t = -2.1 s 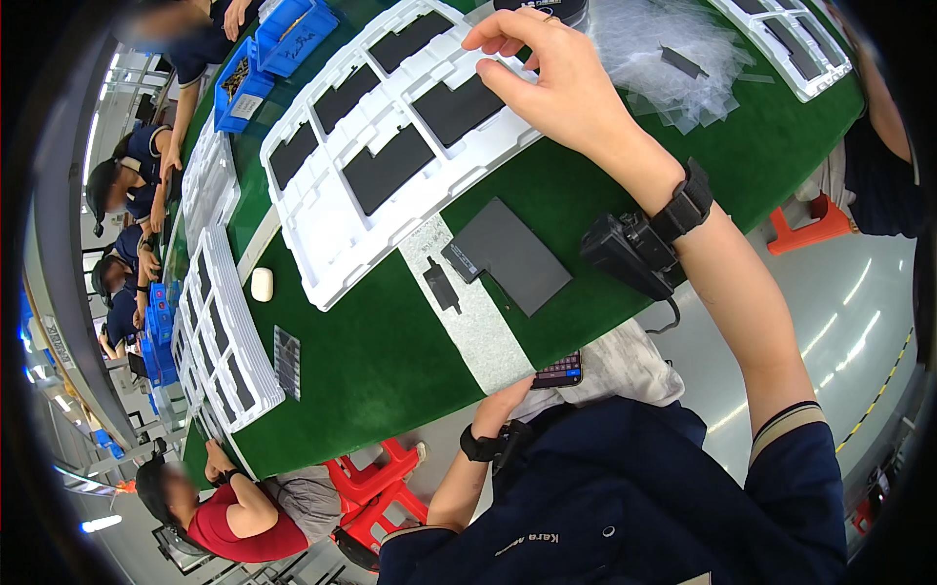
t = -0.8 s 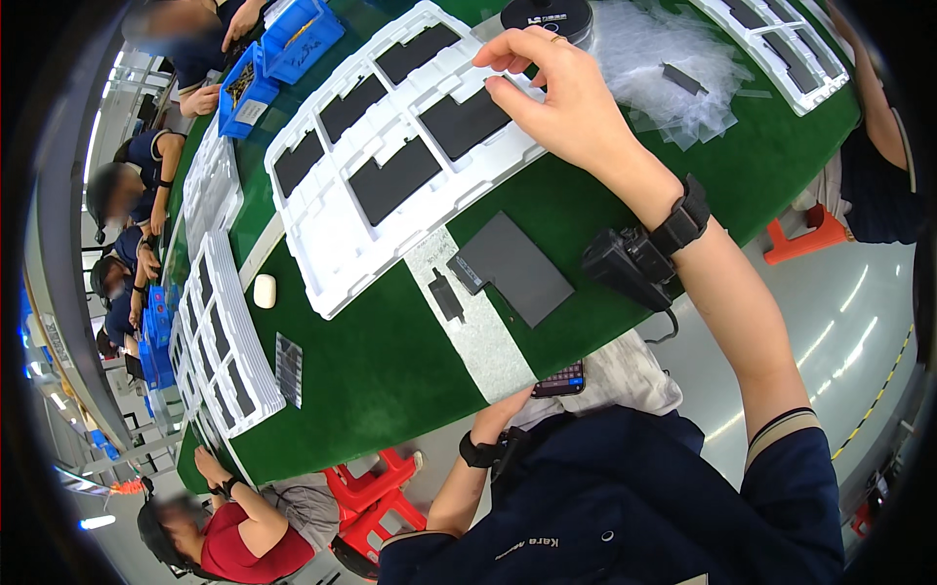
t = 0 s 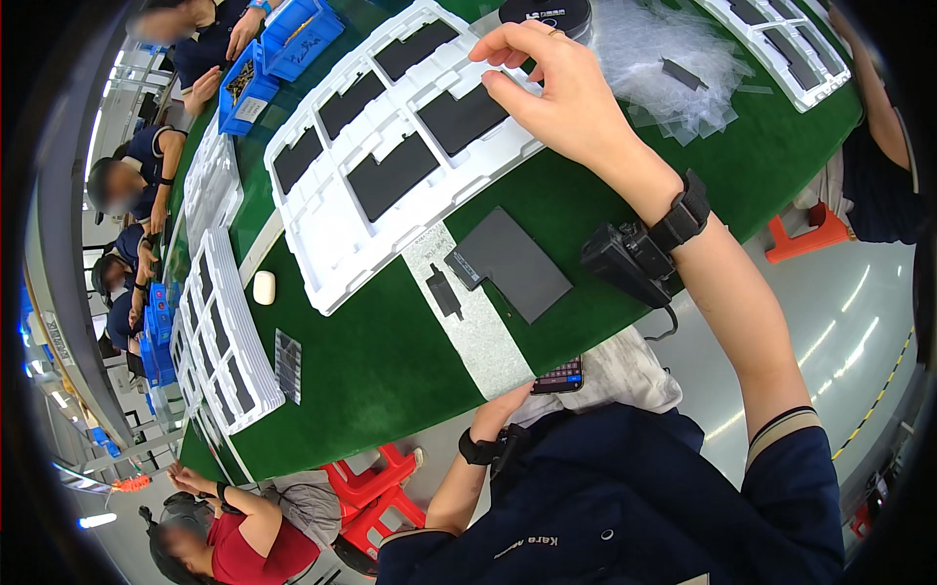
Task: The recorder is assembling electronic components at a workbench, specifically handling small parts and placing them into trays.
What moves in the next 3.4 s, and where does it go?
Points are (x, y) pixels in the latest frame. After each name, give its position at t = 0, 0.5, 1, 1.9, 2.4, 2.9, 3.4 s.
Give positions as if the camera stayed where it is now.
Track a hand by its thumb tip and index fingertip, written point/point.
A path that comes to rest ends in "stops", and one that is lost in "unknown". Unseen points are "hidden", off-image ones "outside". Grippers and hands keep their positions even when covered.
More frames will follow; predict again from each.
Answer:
left hand: (532, 359)/(523, 347) (532, 359)/(522, 345) (536, 356)/(525, 341) (532, 360)/(519, 347) (551, 362)/(546, 352) (583, 378)/(562, 346) (562, 369)/(550, 352)

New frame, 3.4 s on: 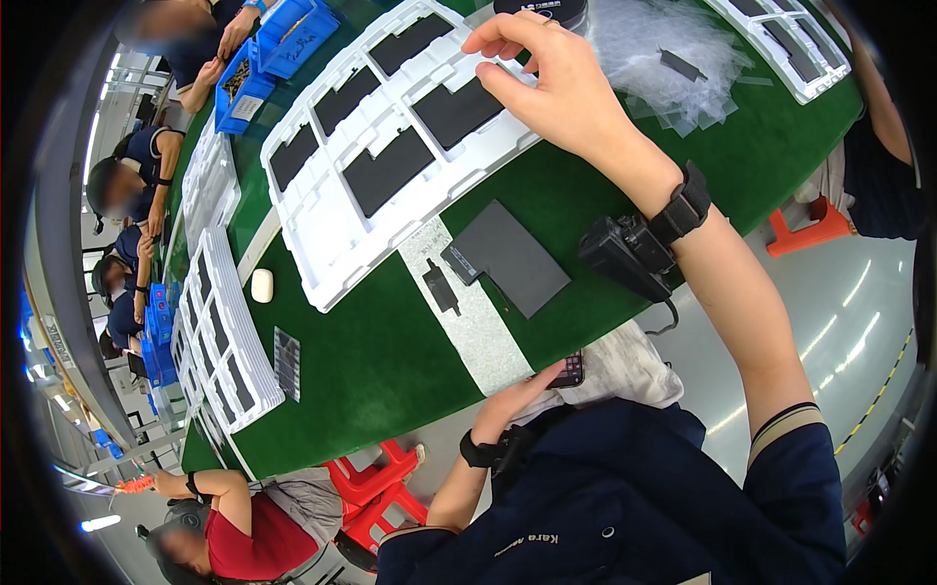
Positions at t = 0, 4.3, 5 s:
left hand: (562, 364)/(550, 347) (504, 365)/(503, 350) (517, 365)/(507, 344)

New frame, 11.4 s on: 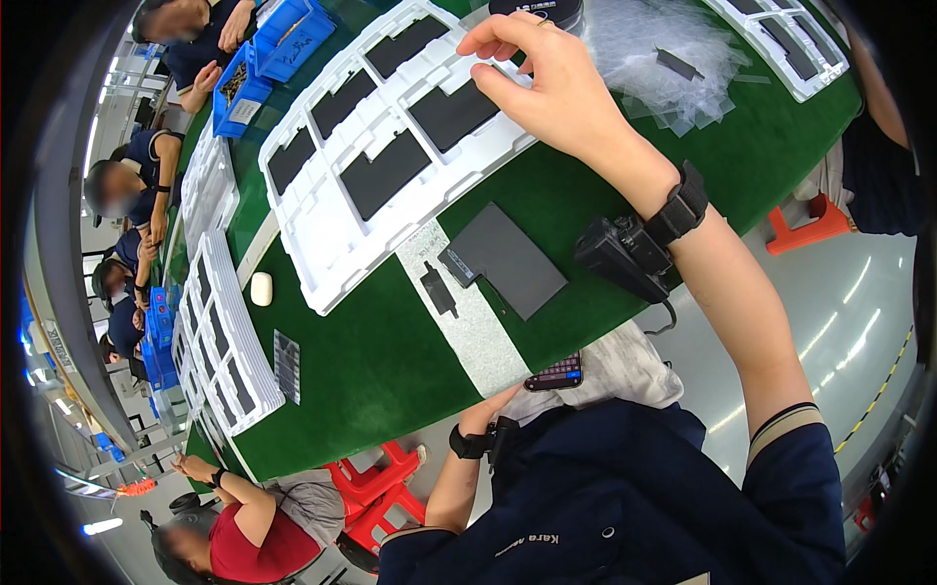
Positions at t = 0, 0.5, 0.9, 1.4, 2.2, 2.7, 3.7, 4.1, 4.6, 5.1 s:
left hand: (522, 363)/(518, 352) (517, 364)/(513, 352) (520, 370)/(513, 348) (520, 367)/(514, 351) (533, 356)/(527, 342) (560, 373)/(554, 353) (555, 364)/(548, 345) (550, 371)/(542, 352) unknown

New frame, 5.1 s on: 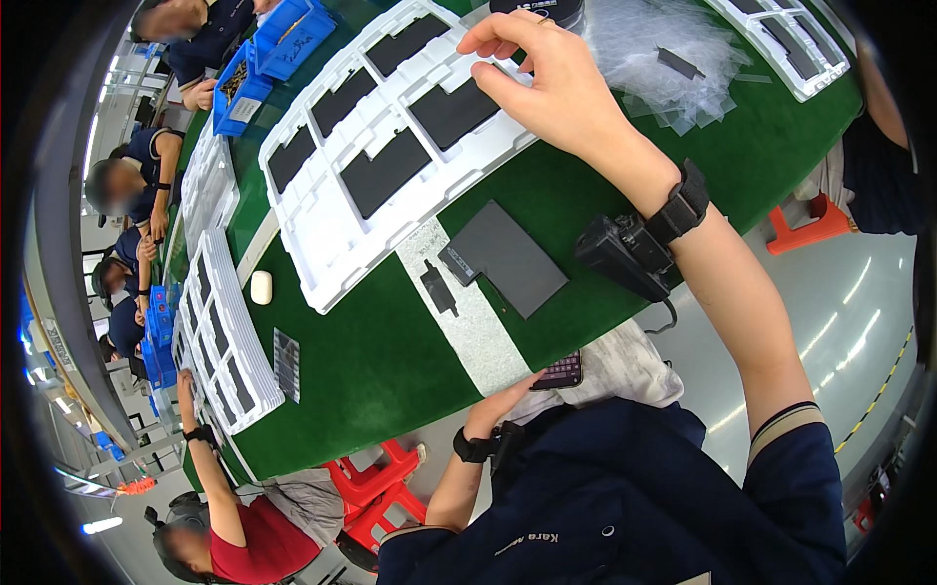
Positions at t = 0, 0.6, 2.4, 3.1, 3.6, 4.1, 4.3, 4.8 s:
left hand: (536, 368)/(533, 355) (533, 369)/(531, 358) (575, 373)/(563, 353) (580, 373)/(564, 344) (573, 373)/(562, 351) (582, 373)/(564, 346) (577, 370)/(561, 345) (567, 363)/(556, 341)

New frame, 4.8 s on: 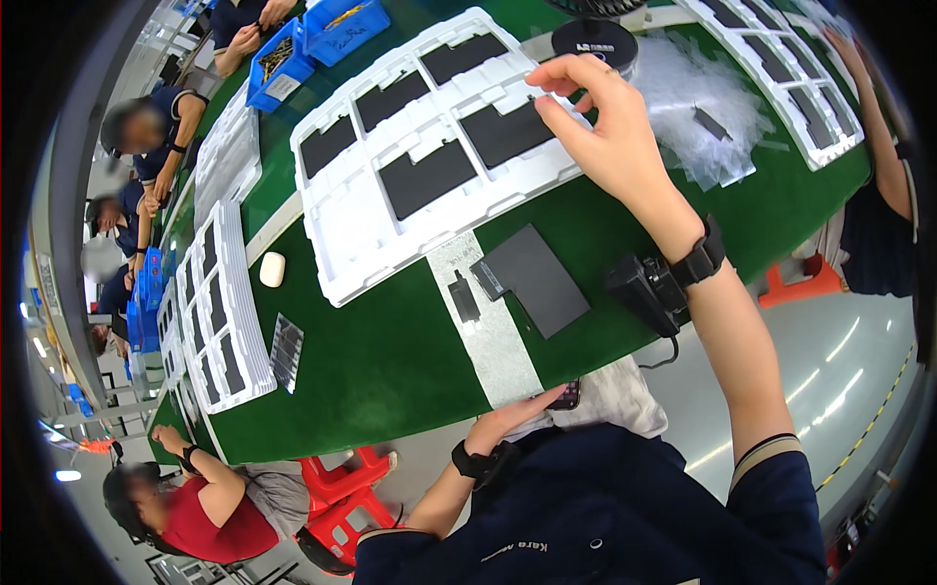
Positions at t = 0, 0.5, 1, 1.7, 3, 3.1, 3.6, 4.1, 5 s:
left hand: (562, 388)/(552, 367) (515, 365)/(549, 354) (548, 388)/(546, 363) (539, 380)/(550, 361) (547, 393)/(542, 369) (540, 393)/(537, 373) (543, 394)/(539, 374) (546, 392)/(544, 373) (581, 379)/(574, 366)

